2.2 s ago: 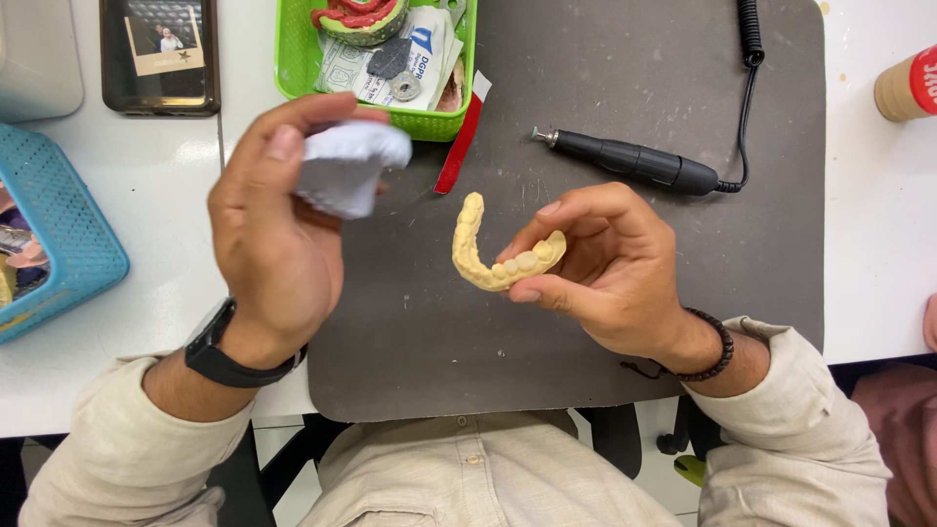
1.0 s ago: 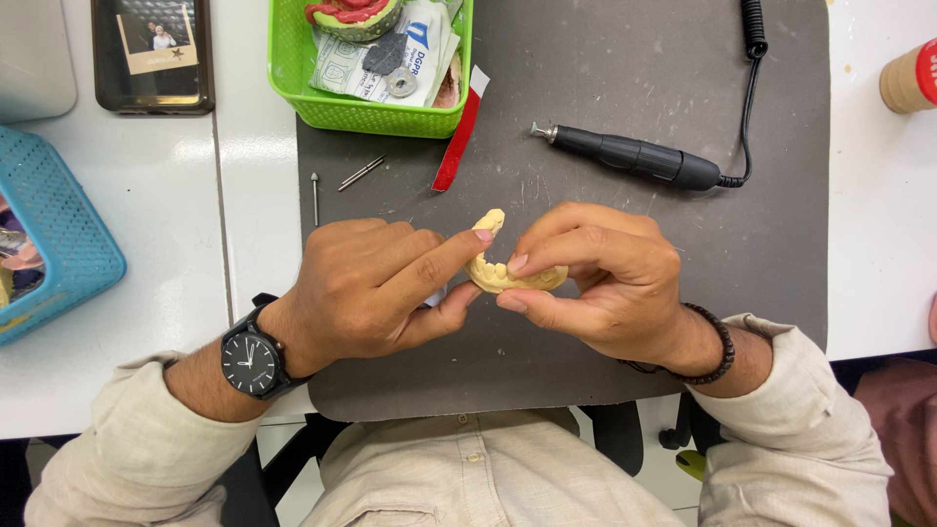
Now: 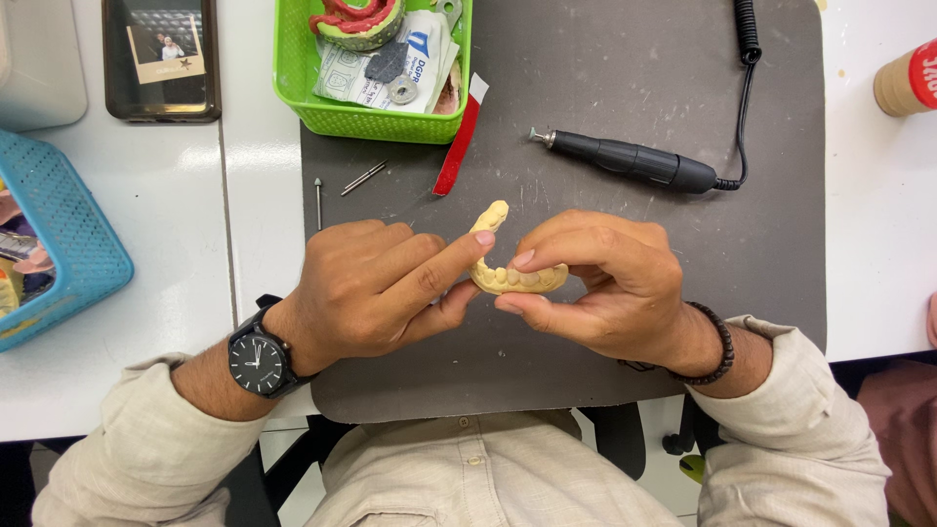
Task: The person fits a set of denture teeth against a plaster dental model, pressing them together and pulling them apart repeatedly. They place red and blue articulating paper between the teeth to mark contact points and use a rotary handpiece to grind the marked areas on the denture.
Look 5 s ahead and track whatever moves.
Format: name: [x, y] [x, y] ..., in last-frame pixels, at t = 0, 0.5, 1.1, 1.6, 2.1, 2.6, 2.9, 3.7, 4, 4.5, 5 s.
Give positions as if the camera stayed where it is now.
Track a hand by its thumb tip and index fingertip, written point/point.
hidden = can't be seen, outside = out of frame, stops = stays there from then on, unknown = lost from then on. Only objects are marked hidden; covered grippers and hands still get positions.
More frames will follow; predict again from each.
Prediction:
yellow lower dental model: [502, 277] [493, 273] [489, 263] [496, 208] [471, 258] [482, 269] [481, 273] stops
pale blue upper dental model: hidden hidden hidden [376, 212] [448, 192] [465, 233] [466, 237] [474, 241] stops
left hand: [471, 282]/[491, 237] [473, 278]/[491, 235] [466, 267]/[483, 224] [348, 153]/[393, 137] [414, 217]/[439, 156] [432, 259]/[465, 194] [434, 263]/[472, 200] [441, 268]/[478, 206] [441, 271]/[478, 217] stops
right hand: [504, 302]/[524, 258] [502, 295]/[520, 259] [502, 288]/[519, 249] [523, 222]/[554, 129] [502, 256]/[497, 148] [504, 266]/[502, 146] [502, 272]/[502, 147] [508, 277]/[508, 149] [505, 284]/[507, 155] [508, 278]/[511, 153] [504, 277]/[505, 157]

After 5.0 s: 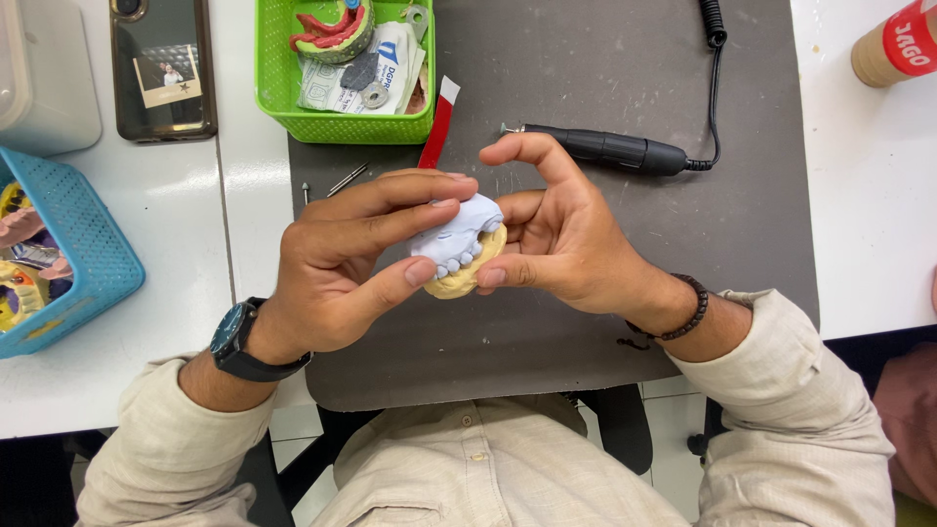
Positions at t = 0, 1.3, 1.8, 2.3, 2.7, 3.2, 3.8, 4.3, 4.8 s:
yellow lower dental model: [467, 272] [476, 273] [486, 270] [479, 248] [475, 248] [551, 287] [462, 147] [480, 166] [473, 120]
pale blue upper dental model: [455, 234] [453, 241] [463, 238] [461, 212] [453, 208] [548, 231] [453, 105] [484, 129] [483, 84]
left hand: [427, 266]/[450, 210] [426, 280]/[449, 224] [440, 284]/[461, 221] [470, 272]/[458, 194] [461, 266]/[432, 183] [507, 292]/[516, 236] [441, 153]/[450, 80] [459, 181]/[476, 111] [448, 131]/[430, 110]
right hand: [487, 268]/[484, 154] [495, 270]/[494, 153] [505, 269]/[507, 147] [499, 253]/[512, 142] [478, 270]/[483, 286] [499, 268]/[549, 321] [465, 157]/[476, 82] [480, 188]/[497, 100] [518, 109]/[498, 51]

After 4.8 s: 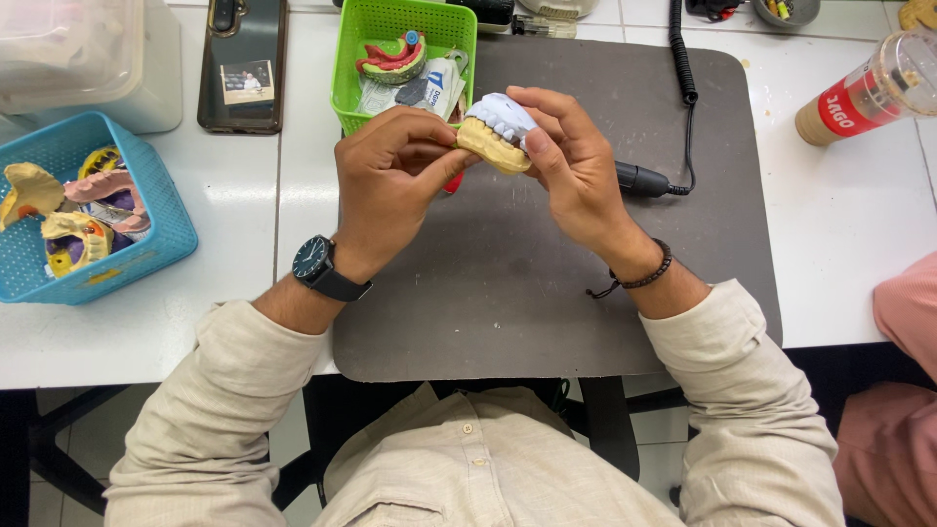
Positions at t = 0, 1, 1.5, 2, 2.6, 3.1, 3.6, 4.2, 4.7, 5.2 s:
yellow lower dental model: [492, 146] [486, 138] [491, 142] [491, 145] [493, 159] [507, 183] [506, 184] [513, 189] [548, 194] [541, 216]
pale blue upper dental model: [502, 117] [517, 127] [523, 132] [522, 133] [523, 138] [529, 153] [528, 154] [521, 157] [552, 162] [539, 183]
left hand: [469, 153]/[457, 134] [485, 181]/[469, 99] [489, 191]/[472, 101] [489, 193]/[468, 107] [498, 201]/[476, 116] [514, 212]/[486, 147] [514, 213]/[486, 155] [516, 211]/[484, 165] [510, 226]/[500, 168] [514, 230]/[516, 152]
right hand: [531, 139]/[516, 94] [530, 167]/[535, 91] [539, 176]/[540, 100] [536, 181]/[540, 100] [536, 185]/[534, 111] [540, 187]/[526, 131] [536, 192]/[521, 133] [491, 206]/[505, 123] [493, 200]/[534, 127] [497, 238]/[532, 159]

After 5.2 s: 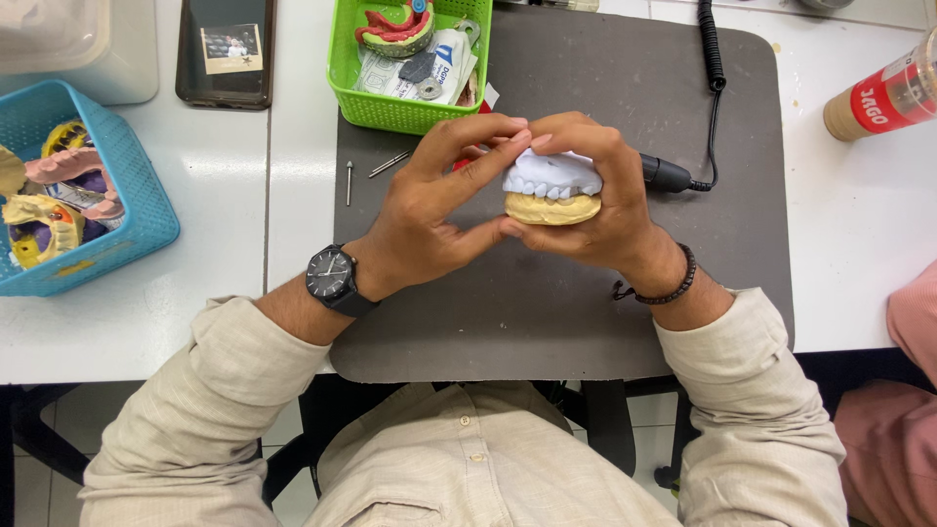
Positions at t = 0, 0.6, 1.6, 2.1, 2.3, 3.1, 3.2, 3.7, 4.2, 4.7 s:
yellow lower dental model: [552, 209] [511, 164] [530, 163] [530, 163] [538, 168] [566, 232] [560, 244] [543, 247] [518, 207] [488, 181]
pale blue upper dental model: [552, 173] [505, 129] [510, 124] [509, 126] [513, 134] [544, 194] [545, 201] [546, 207] [514, 179] [484, 148]
left hand: [522, 222]/[530, 140] [508, 196]/[476, 127] [482, 182]/[485, 113] [482, 183]/[484, 121] [487, 197]/[490, 129] [505, 256]/[525, 189] [508, 273]/[534, 202] [521, 248]/[543, 194] [490, 210]/[517, 147] [460, 196]/[492, 133]
right hand: [503, 229]/[546, 148] [495, 194]/[519, 172] [512, 191]/[530, 175] [515, 192]/[528, 177] [523, 198]/[537, 191] [531, 218]/[541, 263] [520, 235]/[533, 276] [514, 244]/[519, 286] [499, 226]/[529, 156] [524, 157]/[526, 112]

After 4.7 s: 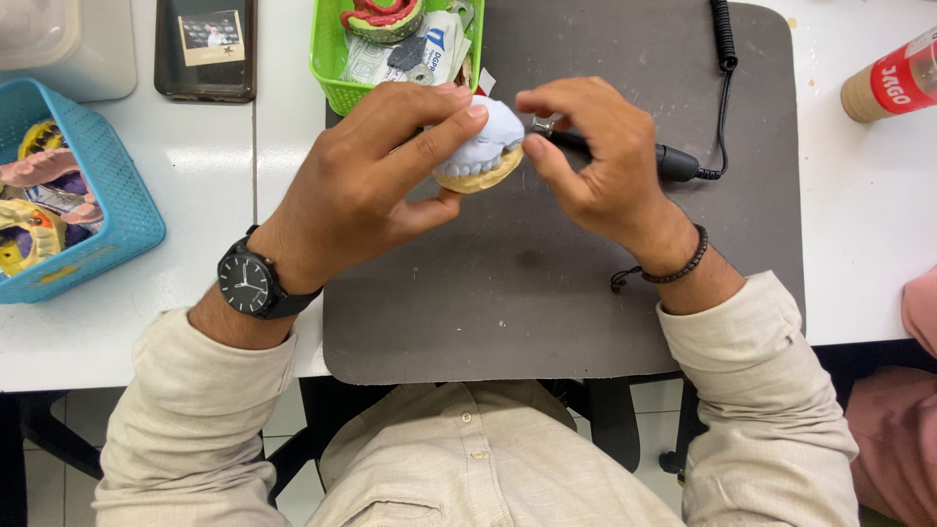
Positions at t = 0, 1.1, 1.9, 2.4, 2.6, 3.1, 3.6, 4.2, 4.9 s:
yellow lower dental model: [483, 176] [411, 239] [440, 241] [434, 233] [437, 249] stops
pale blue upper dental model: [480, 138] [427, 210] [416, 211] [409, 201] [413, 206] [416, 210] [408, 201] [405, 193] [397, 193]
red articulating paper strip: [483, 83] [471, 162] [467, 168] [474, 155] [468, 163] [484, 145] [500, 152] [492, 164] [492, 164]
left hand: [457, 188]/[487, 122] [402, 245]/[440, 222] [422, 262]/[440, 227] [425, 255]/[433, 213] [429, 261]/[439, 223] [436, 293]/[447, 235] [438, 291]/[437, 219] [430, 297]/[434, 205] [424, 291]/[425, 212]
right hand: [524, 145]/[525, 98] [509, 130]/[501, 132] [508, 148]/[493, 148] [512, 135]/[508, 133] [510, 137]/[506, 135] [528, 117]/[523, 114] [520, 133]/[526, 107] [468, 244]/[457, 212] [488, 178]/[489, 153]

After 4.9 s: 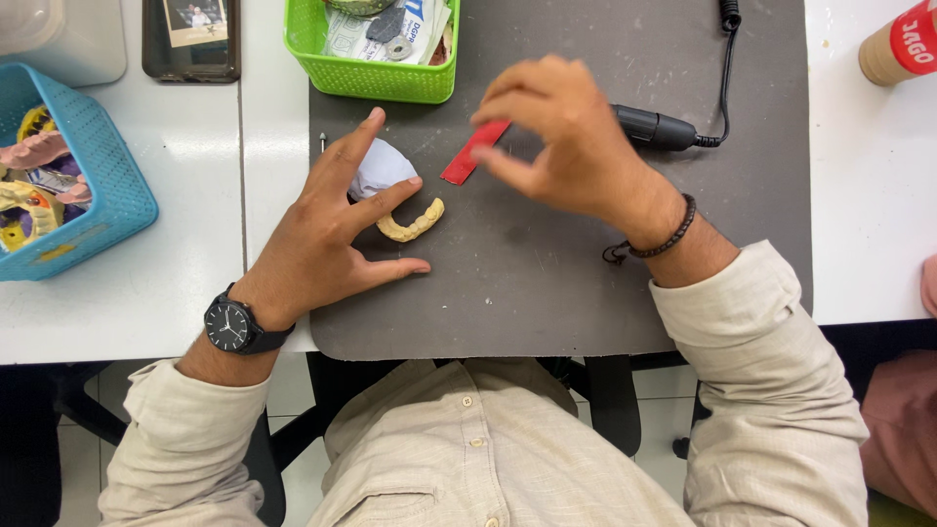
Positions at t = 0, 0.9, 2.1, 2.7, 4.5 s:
black rotary handpiece: [647, 127] [647, 127] [585, 133] [544, 161] [565, 162]
small ivory tooth crown: hidden [424, 231] [458, 190] [477, 215] [489, 230]
left hand: [421, 272]/[419, 192] [407, 248]/[400, 239] [458, 207]/[458, 178] [470, 231]/[475, 202] [479, 245]/[485, 218]
right hand: [482, 156]/[482, 130] [438, 242]/[431, 220] [567, 162]/[577, 108] [492, 228]/[560, 172] [472, 260]/[562, 208]

